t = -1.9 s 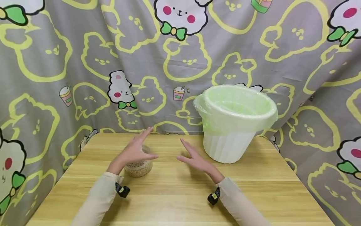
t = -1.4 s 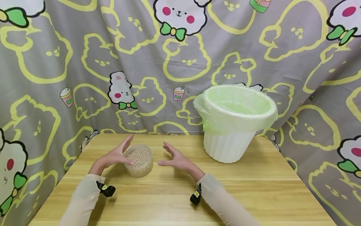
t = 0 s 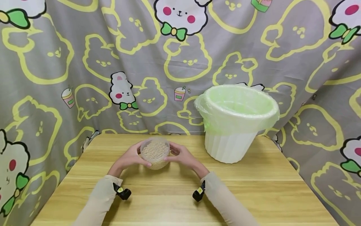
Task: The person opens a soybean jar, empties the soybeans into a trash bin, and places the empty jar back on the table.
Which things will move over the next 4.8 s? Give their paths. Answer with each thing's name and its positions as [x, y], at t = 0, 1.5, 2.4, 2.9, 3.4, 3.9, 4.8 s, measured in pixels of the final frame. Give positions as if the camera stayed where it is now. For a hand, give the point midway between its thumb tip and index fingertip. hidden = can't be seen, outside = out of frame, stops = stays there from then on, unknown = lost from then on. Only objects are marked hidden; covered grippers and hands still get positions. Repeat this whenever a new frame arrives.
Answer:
clear round plastic jar: [155, 154] [177, 141] [177, 145] [178, 145] [178, 153] [174, 155] [160, 141]
clear round plastic lid: [155, 150] [178, 138] [179, 142] [180, 142] [180, 148] [184, 147] [194, 149]
left hand: [151, 153] [180, 143] [178, 146] [179, 145] [179, 152] [174, 153] [159, 139]
right hand: [164, 151] [177, 136] [178, 142] [181, 141] [180, 149] [184, 148] [194, 150]

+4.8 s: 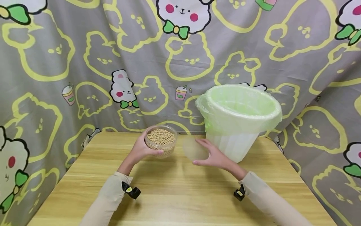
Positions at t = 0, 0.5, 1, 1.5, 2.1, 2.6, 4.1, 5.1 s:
clear round plastic jar: [161, 141] [159, 139] [159, 139] [159, 139] [160, 140] [161, 140] [182, 90] [200, 85]
clear round plastic lid: [195, 149] [196, 162] [197, 166] [197, 167] stops
left hand: [159, 139] [157, 137] [157, 138] [157, 138] [158, 138] [158, 139] [182, 86] [201, 81]
right hand: [195, 151] [196, 162] [196, 166] [196, 168] [194, 163] [213, 125] [243, 120] [243, 119]

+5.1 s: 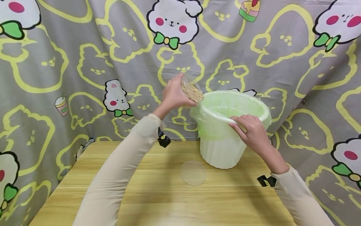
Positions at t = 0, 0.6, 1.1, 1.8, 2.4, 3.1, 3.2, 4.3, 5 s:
clear round plastic jar: [191, 91] [194, 91] [195, 91] [197, 90] [199, 90] [202, 90] [202, 90] [205, 90] [206, 89]
left hand: [191, 87] [196, 89] [198, 88] [201, 88] [202, 87] [205, 89] [205, 89] [207, 89] [206, 87]

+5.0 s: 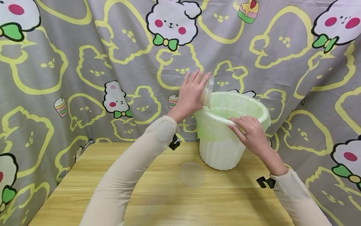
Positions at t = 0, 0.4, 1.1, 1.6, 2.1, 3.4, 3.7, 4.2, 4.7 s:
clear round plastic jar: [205, 90] [206, 90] [209, 90] [211, 90] [212, 91] [212, 90] [214, 90] [206, 85] [173, 94]
left hand: [205, 88] [206, 86] [209, 85] [211, 86] [213, 85] [214, 84] [217, 84] [206, 83] [171, 94]

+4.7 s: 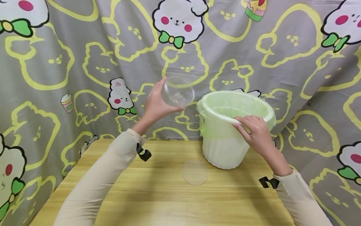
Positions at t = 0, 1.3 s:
clear round plastic jar: [178, 92] [159, 160]
left hand: [176, 92] [155, 159]

